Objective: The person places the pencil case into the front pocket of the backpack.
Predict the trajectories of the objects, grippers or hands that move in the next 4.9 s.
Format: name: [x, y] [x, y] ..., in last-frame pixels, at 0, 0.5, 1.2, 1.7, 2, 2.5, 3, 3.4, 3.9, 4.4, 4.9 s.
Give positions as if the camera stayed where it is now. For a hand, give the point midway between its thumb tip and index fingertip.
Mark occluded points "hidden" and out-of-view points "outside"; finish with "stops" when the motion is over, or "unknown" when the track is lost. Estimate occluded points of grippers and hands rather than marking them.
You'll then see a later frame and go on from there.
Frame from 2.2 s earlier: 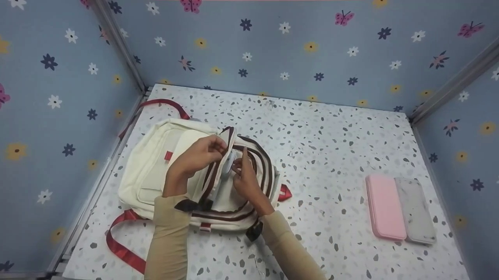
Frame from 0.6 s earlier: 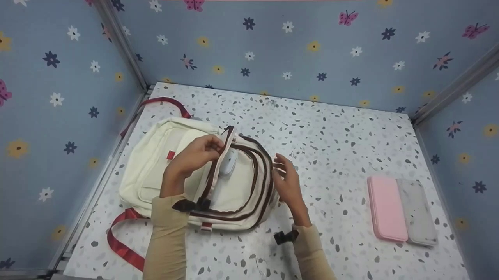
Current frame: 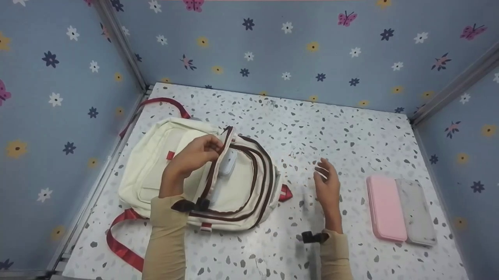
pink pencil case: [386, 208] [386, 208] [386, 208] [385, 207] [384, 206] [384, 206] [383, 202] [381, 198] [372, 190] [363, 182] [348, 177]
right hand: [313, 162] [340, 174] [382, 201] [386, 209] [383, 211] [379, 216] unknown

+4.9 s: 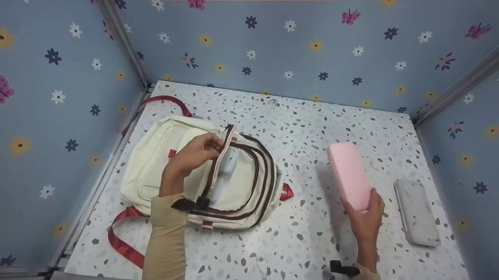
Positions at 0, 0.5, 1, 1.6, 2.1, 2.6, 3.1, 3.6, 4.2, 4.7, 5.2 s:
pink pencil case: [350, 177] [335, 174] [311, 174] [281, 184] [257, 193] [246, 200] [242, 197] [242, 197] [236, 195] [230, 191] [230, 191]
right hand: [352, 190] [339, 188] [319, 188] [292, 194] [272, 200] [258, 204] [254, 201] [260, 200] [245, 194] [232, 188] [233, 189]

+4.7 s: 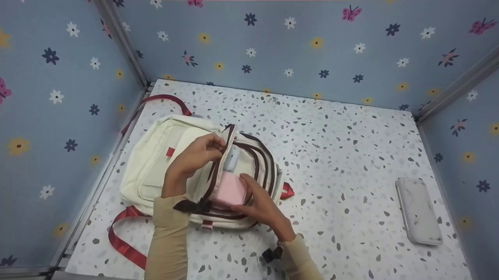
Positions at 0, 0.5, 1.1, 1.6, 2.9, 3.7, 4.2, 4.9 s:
pink pencil case: [230, 191] [229, 190] [229, 189] [224, 187] stops
right hand: [232, 188] [233, 188] [239, 192] [230, 190] [231, 185] [267, 176] [295, 174] [345, 179]

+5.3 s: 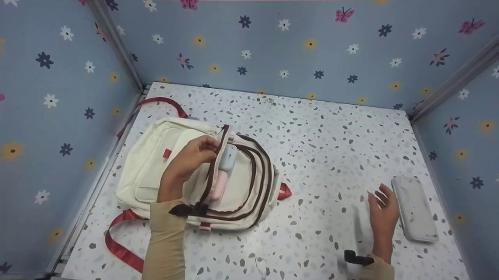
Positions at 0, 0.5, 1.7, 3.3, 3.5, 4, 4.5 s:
grey patterned pencil case: [416, 208] [416, 208] [414, 207] [407, 195] [402, 191] [382, 181] [355, 173]
right hand: [371, 185] [402, 200] [415, 218] [407, 207] [405, 205] [388, 194] [363, 184]

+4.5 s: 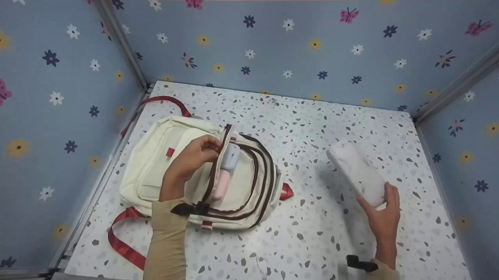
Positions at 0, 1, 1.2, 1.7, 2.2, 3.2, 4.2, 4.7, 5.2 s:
grey patterned pencil case: [358, 174] [308, 171] [296, 172] [268, 176] [255, 176] [254, 175] [245, 172] [240, 170] [237, 168]
left hand: [213, 147] [215, 147] [215, 147] [217, 148] [218, 149] [218, 148] [222, 148] stops
right hand: [366, 186] [320, 179] [311, 180] [285, 182] [271, 178] [274, 179] [253, 173] [241, 169] [234, 166]

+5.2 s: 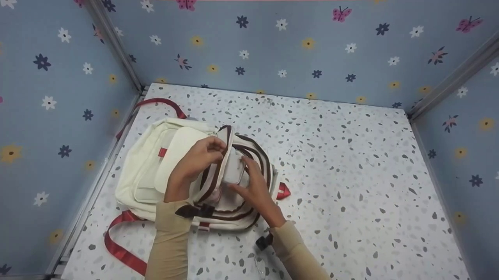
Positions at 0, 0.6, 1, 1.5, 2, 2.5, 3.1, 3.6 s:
left hand: [218, 149] [216, 149] [217, 149] [219, 149] [223, 150] [225, 151] [236, 159] unknown
right hand: [230, 167] [233, 170] [236, 179] [236, 177] [235, 172] [236, 171] [258, 164] unknown

